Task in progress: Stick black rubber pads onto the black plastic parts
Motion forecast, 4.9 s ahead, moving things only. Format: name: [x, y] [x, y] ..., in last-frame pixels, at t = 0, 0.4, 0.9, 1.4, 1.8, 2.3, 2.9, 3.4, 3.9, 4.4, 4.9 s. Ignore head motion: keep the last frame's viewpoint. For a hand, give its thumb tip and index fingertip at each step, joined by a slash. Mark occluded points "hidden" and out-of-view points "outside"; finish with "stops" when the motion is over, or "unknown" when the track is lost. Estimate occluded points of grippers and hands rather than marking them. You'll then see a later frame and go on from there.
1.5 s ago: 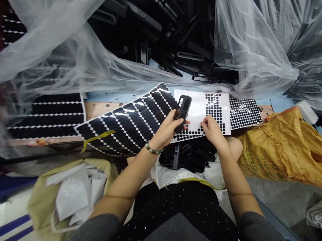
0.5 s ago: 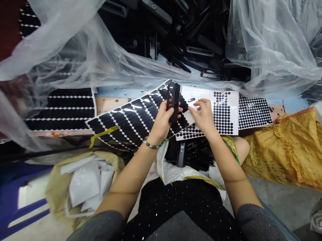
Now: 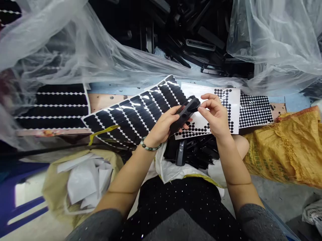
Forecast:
black plastic part: [185, 114] [188, 116] [190, 114] [191, 116] [192, 151] stops
black plastic part: hidden hidden hidden hidden [153, 38] [152, 33] [187, 117] [190, 119] [186, 117] [177, 100] [183, 111]
left hand: [181, 114]/[186, 107] [184, 119]/[190, 109] [191, 123]/[193, 111] [194, 127]/[195, 114] [156, 50]/[156, 35] [160, 44]/[159, 43] [187, 119]/[186, 116] [190, 128]/[189, 121] [184, 127]/[184, 118] [176, 102]/[176, 98] [180, 113]/[184, 106]
right hand: [196, 106]/[197, 109] [196, 109]/[198, 113] [199, 109]/[200, 112] [196, 113]/[199, 98] [201, 124]/[197, 118] [213, 118]/[210, 121] [209, 125]/[209, 125] [195, 124]/[197, 125] [186, 121]/[195, 119] [184, 104]/[186, 106] [189, 101]/[192, 106]

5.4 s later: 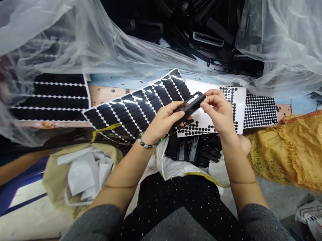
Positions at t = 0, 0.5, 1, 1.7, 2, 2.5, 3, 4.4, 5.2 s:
black plastic part: [188, 110] [189, 110] [191, 112] [194, 147] stops
black plastic part: [208, 41] [208, 41] [208, 41] [208, 41] [212, 50] [180, 103] [164, 105] [173, 108] [160, 102]
left hand: [187, 113]/[190, 106] [189, 114]/[191, 106] [190, 116]/[194, 108] [204, 52]/[211, 34] [203, 61]/[207, 44] [187, 120]/[177, 107] [169, 110]/[166, 105] [179, 118]/[180, 106] [178, 111]/[171, 97]
right hand: [199, 101]/[200, 106] [199, 100]/[201, 105] [202, 103]/[202, 89] [215, 120]/[210, 115] [208, 115]/[213, 103] [203, 116]/[199, 114] [202, 115]/[199, 115] [181, 110]/[188, 111] [189, 101]/[192, 108]

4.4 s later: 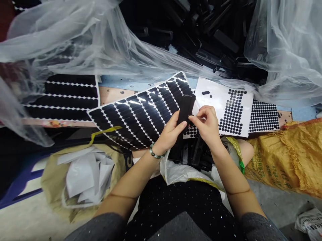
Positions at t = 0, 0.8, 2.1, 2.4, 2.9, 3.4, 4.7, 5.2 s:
black plastic part: [185, 112] [174, 106] hidden [237, 144] hidden hidden hidden hidden
black plastic part: hidden hidden hidden hidden hidden hidden [182, 55] [168, 61]
sheet of oblong black pads: [142, 114] [142, 114] [142, 114] [142, 114] [157, 116] [151, 111] [153, 115] [157, 115]
white sheet of round black pads: [222, 108] [222, 108] [222, 108] [222, 108] [222, 108] [222, 108] [229, 116] [227, 116]
left hand: [187, 122]/[187, 110] [187, 115]/[179, 101] [195, 125]/[181, 108] [198, 136]/[196, 115] [178, 73]/[179, 63] [166, 74]/[171, 69] [166, 57]/[173, 58] [177, 57]/[175, 54]
right hand: [188, 114]/[195, 115] [198, 106]/[199, 112] [201, 119]/[206, 100] [216, 119]/[218, 108] [194, 109]/[204, 96] [191, 93]/[191, 89] [199, 100]/[199, 95] [198, 103]/[200, 100]

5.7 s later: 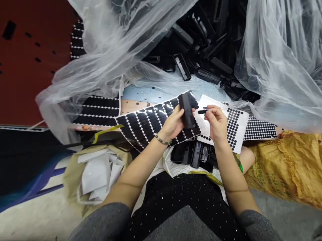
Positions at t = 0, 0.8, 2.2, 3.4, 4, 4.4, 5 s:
black plastic part: [187, 110] [182, 125] [175, 111] [194, 127] [196, 155] stops
black plastic part: [182, 67] [182, 67] [182, 67] [182, 67] [183, 66] [186, 88] [191, 124]
oblong black rubber pad: [202, 112] [195, 125] hidden hidden hidden hidden hidden
left hand: [186, 107]/[187, 104] [186, 135]/[178, 122] [181, 114]/[177, 111] [193, 135]/[193, 126] [182, 72]/[186, 71] [183, 87]/[183, 87] [191, 125]/[191, 121]
right hand: [204, 111]/[205, 114] [195, 124]/[198, 128] [221, 122]/[221, 116] [195, 132]/[199, 134] [208, 140]/[205, 143] [204, 129]/[203, 129] [195, 125]/[196, 127]

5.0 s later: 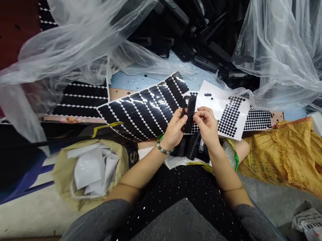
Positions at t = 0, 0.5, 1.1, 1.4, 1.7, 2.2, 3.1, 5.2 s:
black plastic part: [189, 114] [189, 111] [177, 106] [177, 88] [176, 97] [177, 103] [179, 109] hidden
left hand: [189, 115]/[189, 111] [190, 113]/[189, 108] [174, 104]/[176, 101] [179, 84]/[179, 82] [178, 94]/[180, 92] [181, 106]/[182, 101] [183, 113]/[181, 106] [162, 105]/[163, 99]
right hand: [193, 115]/[193, 117] [196, 112]/[196, 116] [189, 103]/[196, 101] [187, 92]/[187, 94] [189, 90]/[193, 96] [187, 95]/[191, 101] [192, 99]/[202, 80] unknown

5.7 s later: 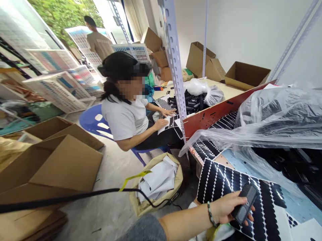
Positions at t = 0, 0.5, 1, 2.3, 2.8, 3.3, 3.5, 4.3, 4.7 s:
black plastic part: [244, 204] [245, 209] [242, 202] [241, 200] [246, 198] [244, 194] [245, 196] [250, 204] [262, 188]
left hand: [248, 201]/[248, 199] [247, 203]/[249, 203] [241, 201]/[242, 199] [238, 195]/[247, 194] [247, 197]/[250, 198] [239, 191]/[242, 189] [244, 197]/[246, 193] [252, 203]/[253, 199] [262, 186]/[268, 188]

